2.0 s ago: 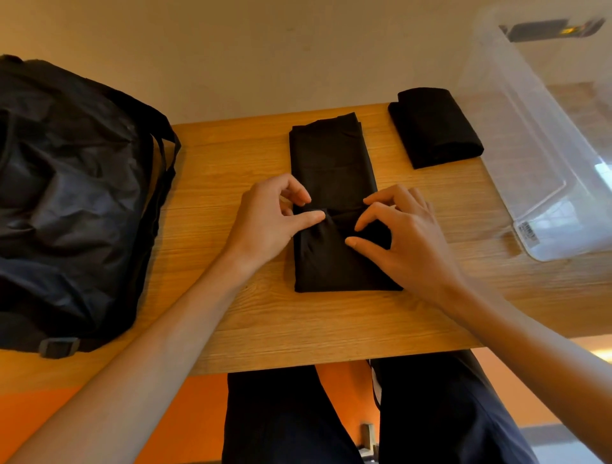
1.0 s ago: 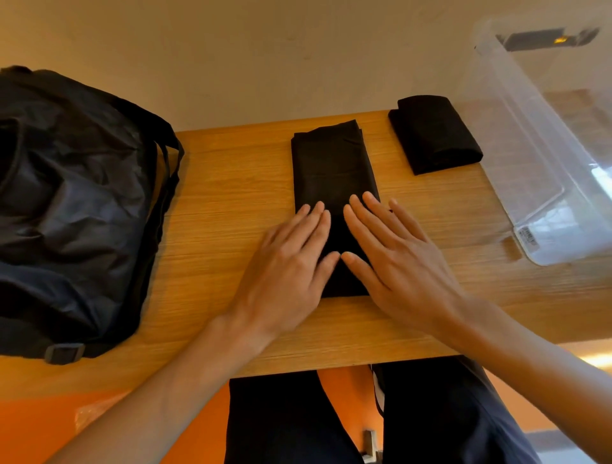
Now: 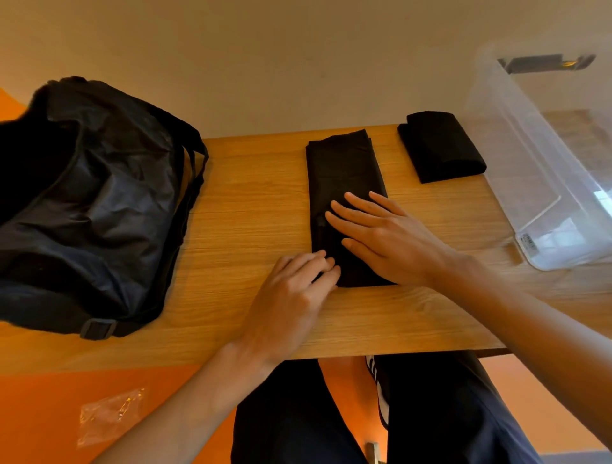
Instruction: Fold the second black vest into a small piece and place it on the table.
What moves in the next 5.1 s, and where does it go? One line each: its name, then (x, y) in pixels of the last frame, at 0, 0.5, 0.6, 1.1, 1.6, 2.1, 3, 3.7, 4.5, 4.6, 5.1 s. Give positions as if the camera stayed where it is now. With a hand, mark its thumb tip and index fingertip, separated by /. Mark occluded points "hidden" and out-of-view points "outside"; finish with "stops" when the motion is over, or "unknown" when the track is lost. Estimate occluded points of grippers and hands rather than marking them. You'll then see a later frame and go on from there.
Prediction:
black vest: (349, 210) (353, 212) (353, 210) (346, 211) (350, 218) (350, 222) (349, 216) (350, 215) (355, 231) stops
left hand: (322, 289)/(336, 269) (352, 252)/(347, 213) (361, 253)/(354, 205) (354, 261)/(338, 211) (315, 154)/(301, 136) (320, 138)/(315, 138) (323, 149)/(325, 111) (327, 143)/(326, 117) (327, 196)/(331, 181) (327, 199)/(333, 185) (335, 204)/(314, 205)
right hand: (345, 240)/(329, 211) (376, 212)/(372, 178) (369, 236)/(368, 198) (362, 255)/(354, 213) (348, 146)/(348, 127) (350, 141)/(357, 137) (344, 152)/(353, 133) (353, 140)/(351, 133) (382, 189)/(363, 180) (383, 192)/(363, 185) (335, 192)/(315, 170)

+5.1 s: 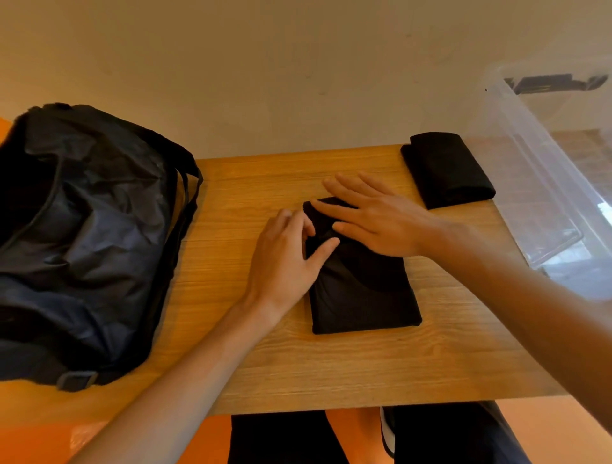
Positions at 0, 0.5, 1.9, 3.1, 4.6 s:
black vest: (359, 268) (353, 263) (346, 280) (362, 271) (358, 270)
left hand: (336, 236)/(314, 235) (340, 285)/(313, 299) (327, 294)/(318, 315) (367, 318)/(352, 266) (340, 235)/(340, 227)
right hand: (335, 222)/(314, 196) (387, 251)/(405, 248) (323, 254)/(331, 257) (390, 291)/(394, 245) (360, 211)/(357, 202)

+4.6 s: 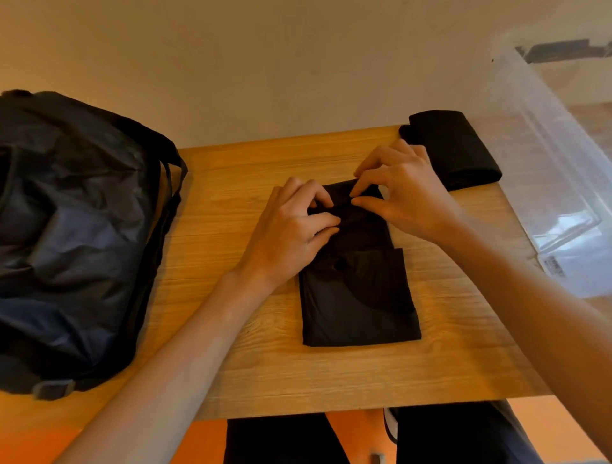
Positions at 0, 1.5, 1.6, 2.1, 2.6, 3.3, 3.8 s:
left hand: (333, 226)/(334, 218) (319, 227)/(328, 213) (322, 240)/(330, 224) (339, 238)/(338, 190) (323, 204)/(312, 184) (348, 258)/(327, 186) (330, 220)/(310, 201)
right hand: (354, 199)/(351, 190) (368, 223)/(359, 209) (365, 237)/(356, 223) (361, 233)/(343, 198) (354, 200)/(360, 173) (351, 202)/(360, 180) (357, 206)/(364, 198)

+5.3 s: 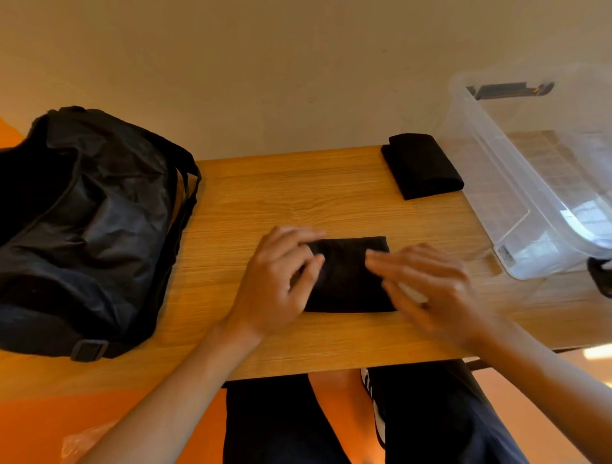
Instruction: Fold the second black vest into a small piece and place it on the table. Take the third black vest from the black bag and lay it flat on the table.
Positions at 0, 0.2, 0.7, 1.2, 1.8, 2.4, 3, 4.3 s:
black vest: (348, 275) (352, 276) (349, 279) (340, 283) (444, 226) (463, 219) (460, 210) (414, 226)
left hand: (319, 253)/(315, 267) (333, 234)/(323, 204) (331, 285)/(305, 227) (331, 304)/(324, 245) (415, 261)/(423, 218) (416, 235)/(429, 219) (410, 220)/(428, 203) (39, 203)/(36, 164)
right hand: (385, 273)/(370, 258) (371, 222)/(358, 200) (378, 263)/(377, 222) (342, 307)/(336, 254) (422, 245)/(448, 212) (436, 265)/(442, 229) (424, 248)/(446, 217) (112, 181)/(138, 126)

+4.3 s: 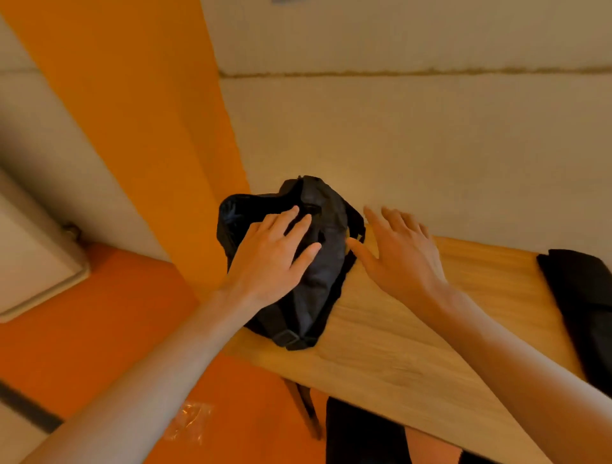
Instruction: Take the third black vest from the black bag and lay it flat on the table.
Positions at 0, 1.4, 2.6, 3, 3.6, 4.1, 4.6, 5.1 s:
black vest with white label: hidden hidden (294, 227) (289, 207) (344, 173) (473, 119) outside (571, 101)
left hand: (317, 240)/(306, 214) (274, 214)/(272, 225) (290, 228)/(308, 211) (273, 180)/(283, 166) (355, 130)/(358, 142) outside outside outside
right hand: (351, 237)/(367, 204) (302, 228)/(293, 200) (305, 216)/(302, 217) (300, 197)/(303, 201) (383, 83)/(383, 94) outside/(549, 21) outside outside

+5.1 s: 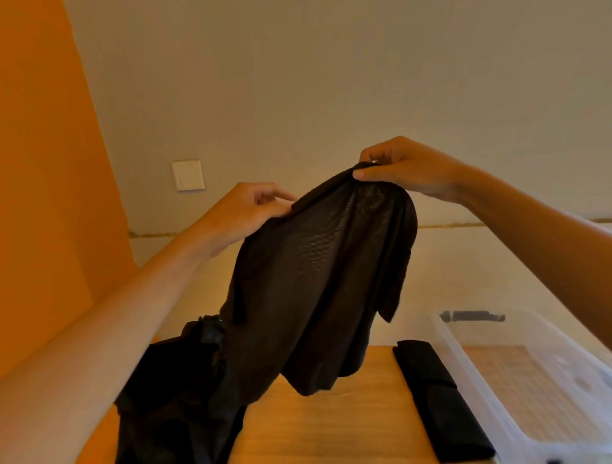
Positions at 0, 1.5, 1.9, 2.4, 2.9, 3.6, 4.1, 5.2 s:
black vest with white label: (316, 282) (290, 339) (287, 311) (286, 293) (332, 316) (312, 310) (333, 321) (322, 321)
left hand: (292, 200)/(304, 202) (298, 180)/(310, 193) (261, 175)/(279, 180) (258, 230)/(246, 205) (293, 181)/(300, 198) (240, 169)/(249, 174) (261, 215)/(261, 213) (248, 218)/(250, 207)
right hand: (353, 172)/(360, 187) (319, 255)/(329, 212) (295, 208)/(300, 198) (318, 157)/(318, 170) (350, 168)/(343, 180) (343, 241)/(340, 236) (367, 211)/(371, 209) (386, 202)/(379, 201)

